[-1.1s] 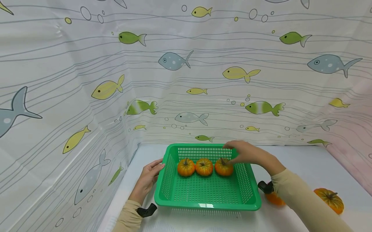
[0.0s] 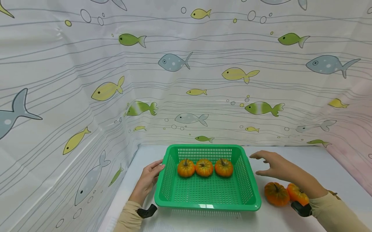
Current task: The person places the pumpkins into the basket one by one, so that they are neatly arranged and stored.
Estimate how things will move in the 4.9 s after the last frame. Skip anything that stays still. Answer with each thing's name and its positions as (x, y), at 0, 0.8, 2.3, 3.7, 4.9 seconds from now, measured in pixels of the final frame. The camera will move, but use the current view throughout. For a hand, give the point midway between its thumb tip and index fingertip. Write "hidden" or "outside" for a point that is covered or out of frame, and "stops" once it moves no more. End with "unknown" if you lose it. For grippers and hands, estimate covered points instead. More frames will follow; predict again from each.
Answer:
small orange pumpkin: (277, 194) (277, 194) (275, 192) (267, 177) (257, 167)
right hand: (249, 167) (267, 187) (269, 193) (261, 177) (252, 168)

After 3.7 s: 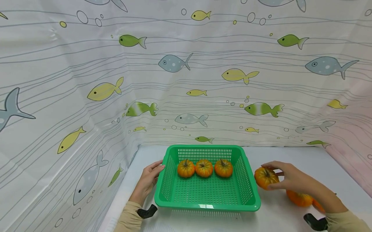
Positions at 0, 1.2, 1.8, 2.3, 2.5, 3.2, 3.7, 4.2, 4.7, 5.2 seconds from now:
small orange pumpkin: (267, 178) (256, 168) (248, 168) (239, 169) (235, 170) (224, 174) (216, 174) (207, 177) (200, 180) (194, 183)
right hand: (260, 178) (251, 168) (243, 167) (234, 169) (230, 171) (217, 176) (210, 177) (201, 180) (194, 182) (188, 185)

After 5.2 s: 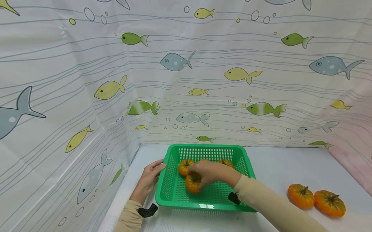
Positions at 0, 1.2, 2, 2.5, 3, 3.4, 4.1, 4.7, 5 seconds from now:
small orange pumpkin: (195, 182) (190, 186) (186, 187) stops
right hand: (189, 184) (185, 188) (181, 189) (182, 185) (186, 180) (195, 174) (218, 170) (237, 170) (249, 172)

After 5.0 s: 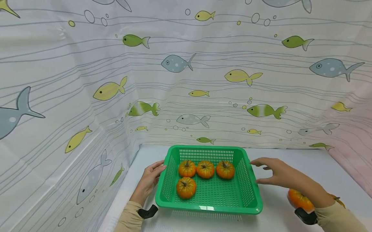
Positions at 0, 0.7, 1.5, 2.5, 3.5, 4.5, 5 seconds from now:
small orange pumpkin: (301, 198) (301, 198) (302, 198) (295, 197) (281, 187) (268, 177) (263, 175)
right hand: (250, 174) (278, 185) (295, 194) (289, 193) (275, 185) (262, 176) (257, 174)

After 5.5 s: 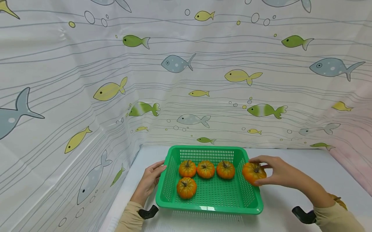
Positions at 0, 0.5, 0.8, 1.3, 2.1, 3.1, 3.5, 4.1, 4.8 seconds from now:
small orange pumpkin: (254, 173) (245, 173) (239, 173) (231, 177) (220, 179) (209, 188) stops
right hand: (248, 173) (239, 173) (233, 175) (225, 179) (214, 183) (204, 192) (203, 192) (205, 187) (213, 178)

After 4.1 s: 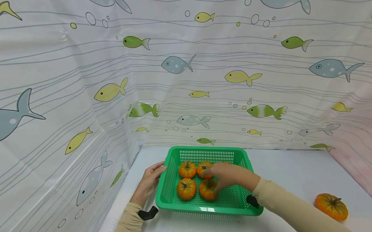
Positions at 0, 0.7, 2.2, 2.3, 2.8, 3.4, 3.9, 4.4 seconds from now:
right hand: (205, 188) (213, 178) (263, 177) (268, 179) (290, 187) (311, 194) (317, 198) (322, 203)

